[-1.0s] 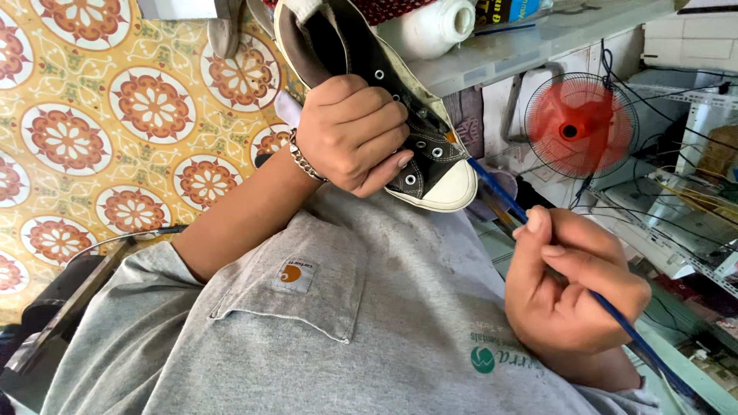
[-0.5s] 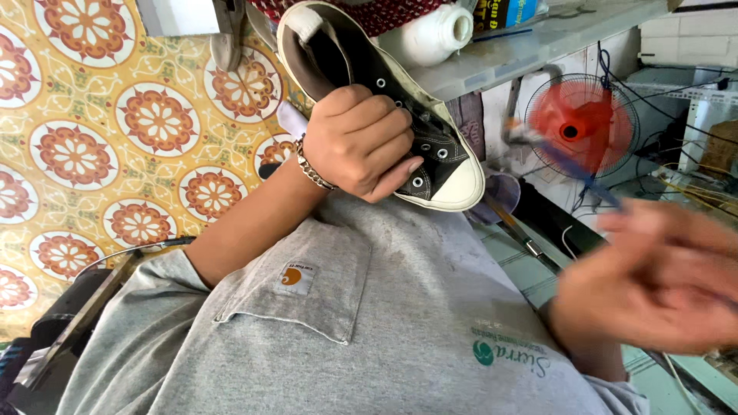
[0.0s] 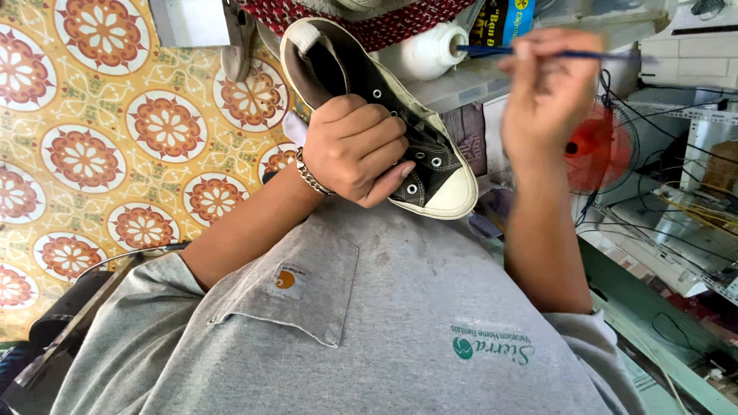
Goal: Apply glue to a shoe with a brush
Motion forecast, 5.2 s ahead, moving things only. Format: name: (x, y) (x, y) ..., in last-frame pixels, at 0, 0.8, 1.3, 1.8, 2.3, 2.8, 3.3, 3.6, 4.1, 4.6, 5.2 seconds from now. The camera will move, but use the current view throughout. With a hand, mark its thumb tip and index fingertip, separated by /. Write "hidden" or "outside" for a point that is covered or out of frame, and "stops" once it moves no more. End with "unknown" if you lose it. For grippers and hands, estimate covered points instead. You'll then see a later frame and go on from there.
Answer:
blue-handled paintbrush: (548, 53) (501, 30) (603, 45) (610, 53) (610, 80) (594, 217) (568, 260) (574, 262) (573, 266) (559, 228) (577, 208)
left hand: (411, 162)/(397, 148) (404, 160)/(403, 143) (410, 162)/(409, 140) (412, 158)/(410, 140) (415, 163)/(420, 135) (424, 169)/(405, 147) stops
right hand: (530, 41)/(544, 44) (483, 28)/(488, 14) (628, 37)/(646, 41) (627, 42)/(643, 52) (640, 75)/(656, 84) (630, 222)/(654, 245) (574, 251)/(598, 283) (578, 265)/(603, 284) (577, 264)/(601, 287) (565, 212)/(583, 249) (592, 196)/(612, 229)

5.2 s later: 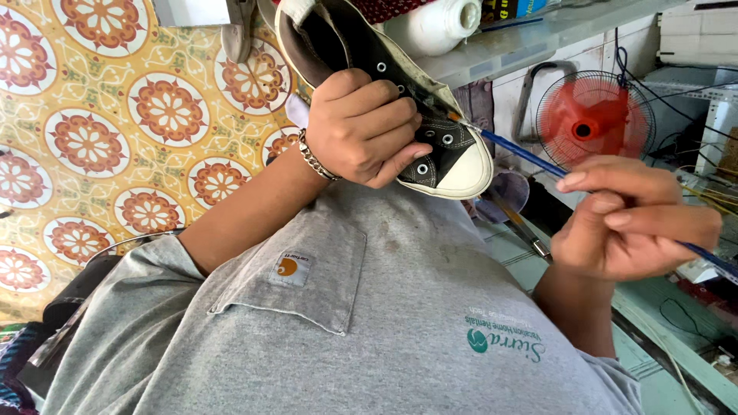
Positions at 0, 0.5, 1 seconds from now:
blue-handled paintbrush: (594, 191) (669, 201) hidden
left hand: (427, 146)/(411, 126) (421, 148)/(414, 124) (369, 155)/(424, 119)
right hand: (611, 178)/(632, 213) outside/(698, 249) (458, 180)/(471, 143)

